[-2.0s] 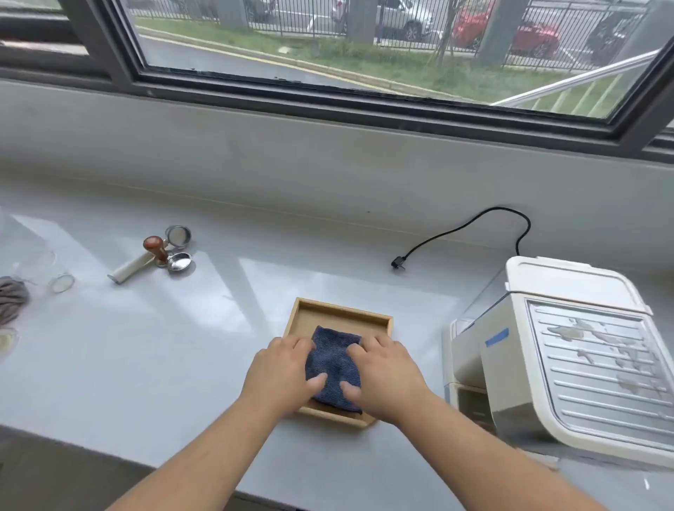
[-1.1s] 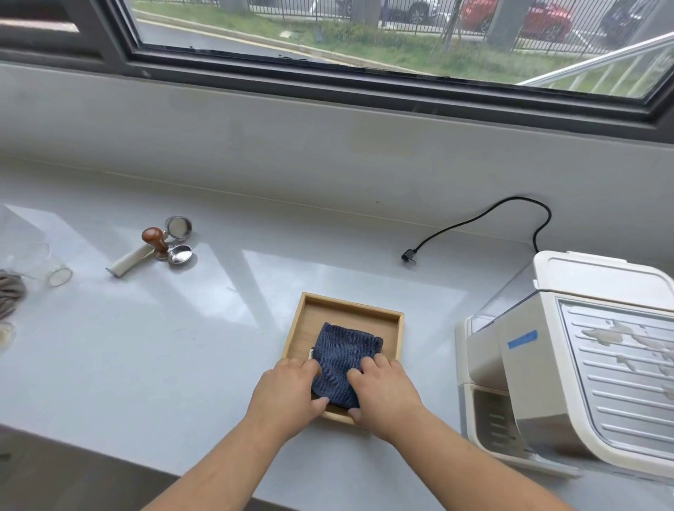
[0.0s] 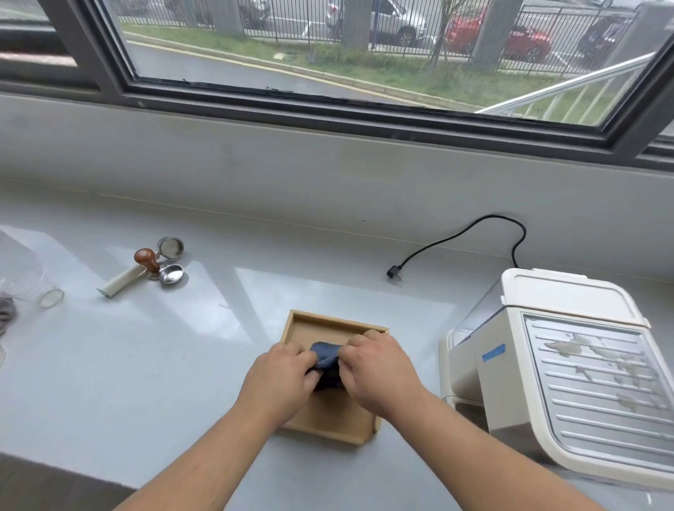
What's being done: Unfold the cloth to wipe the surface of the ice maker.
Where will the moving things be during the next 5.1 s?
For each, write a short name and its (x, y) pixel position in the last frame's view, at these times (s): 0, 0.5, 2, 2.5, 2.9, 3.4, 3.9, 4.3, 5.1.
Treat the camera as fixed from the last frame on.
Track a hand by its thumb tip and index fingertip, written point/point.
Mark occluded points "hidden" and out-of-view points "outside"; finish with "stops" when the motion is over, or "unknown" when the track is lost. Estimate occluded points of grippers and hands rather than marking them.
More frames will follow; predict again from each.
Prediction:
dark blue cloth: (327, 363) (366, 319) (638, 214) (649, 228) (667, 228) (597, 282) (527, 268) (524, 282) (578, 368)
left hand: (313, 369)/(308, 372) (326, 325)/(330, 318) (614, 148)/(557, 194) (567, 188)/(563, 177) (575, 154)/(584, 146) (552, 281)/(553, 274) (592, 460)/(544, 392) (598, 486)/(543, 413) (593, 472)/(527, 411)
right hand: (344, 358)/(352, 371) (391, 276)/(394, 292) outside outside outside (647, 326)/(644, 308) (566, 280)/(568, 253) (560, 297)/(552, 286) (595, 418)/(588, 404)

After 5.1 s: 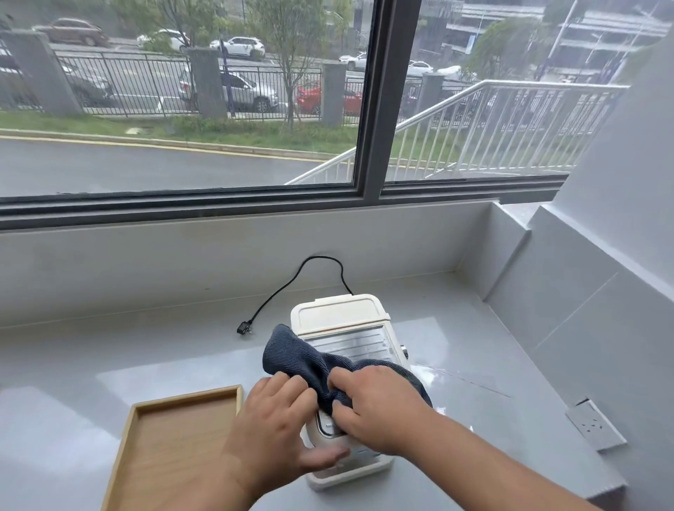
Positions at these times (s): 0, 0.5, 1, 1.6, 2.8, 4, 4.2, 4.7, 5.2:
dark blue cloth: (321, 369) (347, 358) (325, 304) (309, 335) (373, 292) (406, 442) (388, 443) (302, 421) (295, 396)
left hand: (346, 442)/(303, 415) (318, 410)/(304, 415) (318, 395)/(314, 359) (291, 360)/(289, 362) (295, 352)/(299, 339) (293, 352)/(299, 340) (299, 356)/(301, 348) (290, 385)/(288, 412) (277, 362)/(286, 370)
right hand: (337, 401)/(338, 391) (380, 378)/(382, 374) (356, 315)/(357, 310) (313, 374)/(318, 368) (387, 309)/(379, 301) (386, 460)/(394, 451) (345, 478)/(350, 464) (282, 450)/(286, 413) (301, 394)/(283, 381)

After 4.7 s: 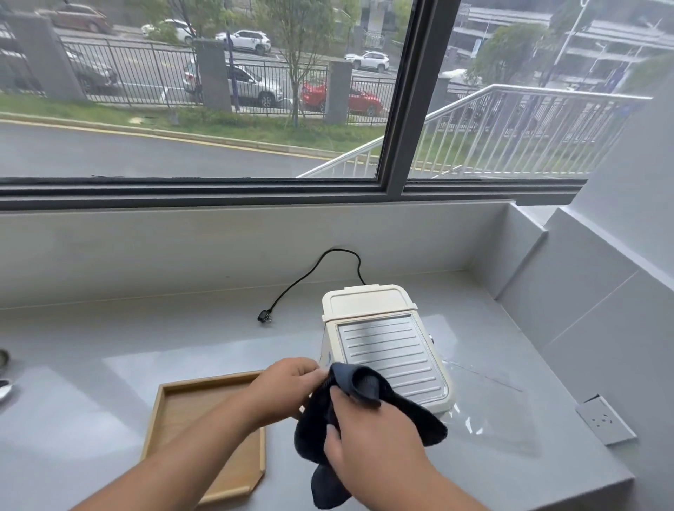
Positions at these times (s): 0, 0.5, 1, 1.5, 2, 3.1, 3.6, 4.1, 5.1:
dark blue cloth: (342, 400) (332, 379) (335, 329) (332, 319) (311, 384) (372, 465) (384, 450) (426, 408) (417, 425)
left hand: (329, 367)/(328, 392) (312, 346)/(319, 354) (313, 291)/(319, 291) (329, 291)/(337, 296) (306, 386)/(315, 381) (377, 469)/(376, 478) (427, 464)/(423, 466) (498, 434)/(489, 433) (423, 373)/(409, 350)
right hand: (326, 426)/(327, 393) (343, 375)/(323, 363) (379, 373)/(373, 349) (376, 374)/(365, 338) (376, 374)/(366, 337) (467, 388)/(464, 380) (424, 442)/(409, 453) (437, 413)/(437, 413) (409, 389)/(407, 398)

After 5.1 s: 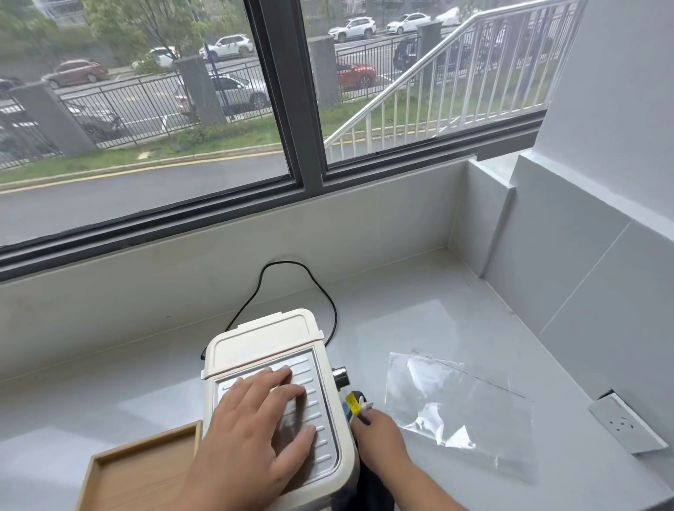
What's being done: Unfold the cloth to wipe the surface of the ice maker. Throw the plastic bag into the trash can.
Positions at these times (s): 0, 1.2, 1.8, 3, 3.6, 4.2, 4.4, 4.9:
dark blue cloth: (363, 469) (343, 358) (362, 405) (276, 400) (295, 424) (283, 371) stops
left hand: (310, 435)/(302, 401) (312, 437)/(303, 399) (311, 432)/(303, 396) (226, 389)/(217, 345) (288, 409)/(297, 349) (437, 405)/(436, 342) (459, 406)/(457, 350) (462, 429)/(464, 382)
right hand: (354, 423)/(352, 435) (341, 340)/(330, 347) (363, 397)/(354, 414) (277, 351)/(282, 315) (298, 389)/(316, 333) (461, 404)/(488, 349) (485, 407)/(505, 355) (493, 426)/(505, 380)

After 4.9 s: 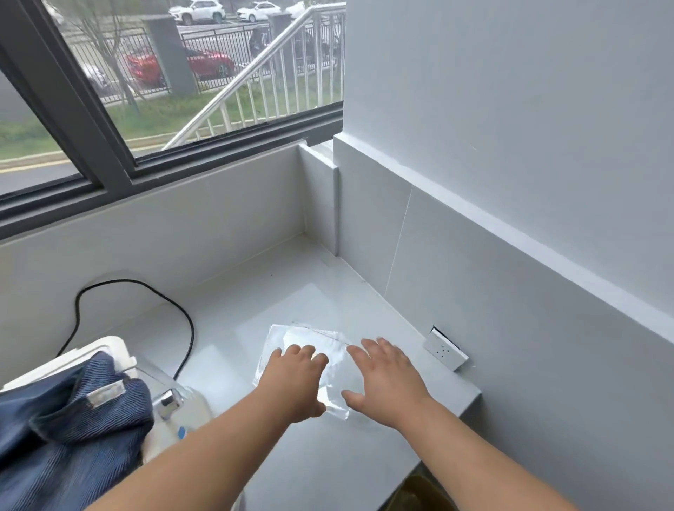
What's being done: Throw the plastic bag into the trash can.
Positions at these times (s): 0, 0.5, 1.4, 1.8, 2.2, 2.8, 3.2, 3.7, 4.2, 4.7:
clear plastic bag: (321, 369) (320, 365) (377, 346) (384, 372) (413, 416) (445, 431) (430, 495) outside outside outside
left hand: (320, 403)/(320, 358) (308, 402)/(318, 385) (333, 356)/(341, 352) (353, 352)/(353, 341) (381, 361)/(388, 363) (393, 408)/(409, 401) (401, 417)/(405, 427) outside/(421, 442) outside/(422, 449) (411, 508)/(415, 451)
right hand: (343, 391)/(352, 345) (350, 404)/(355, 362) (390, 362)/(419, 349) (419, 371)/(416, 370) (447, 406)/(442, 395) (500, 459)/(485, 434) (524, 493)/(489, 495) outside outside outside

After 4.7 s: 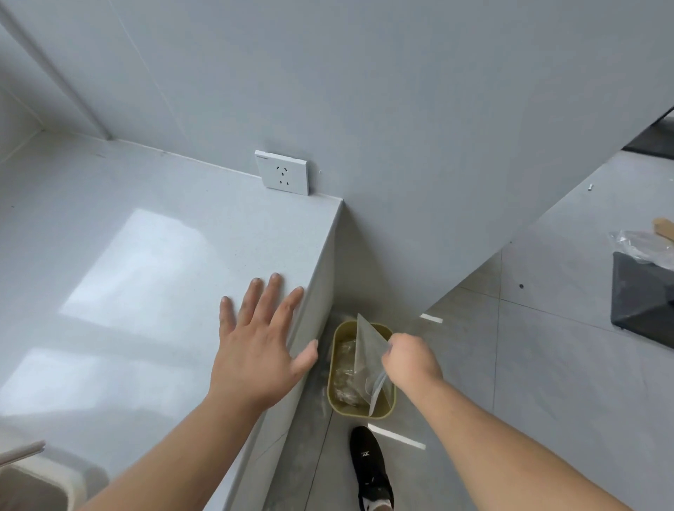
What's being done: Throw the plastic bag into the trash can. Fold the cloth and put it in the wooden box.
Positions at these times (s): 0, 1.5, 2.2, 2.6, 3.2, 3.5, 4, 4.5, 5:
clear plastic bag: (371, 361) (351, 377) (351, 377) hidden hidden hidden hidden hidden hidden
left hand: (313, 339)/(296, 288) (318, 337)/(294, 283) (182, 303)/(137, 235) outside unknown
right hand: (393, 348)/(393, 354) (346, 355)/(368, 315) (195, 282)/(229, 180) outside unknown

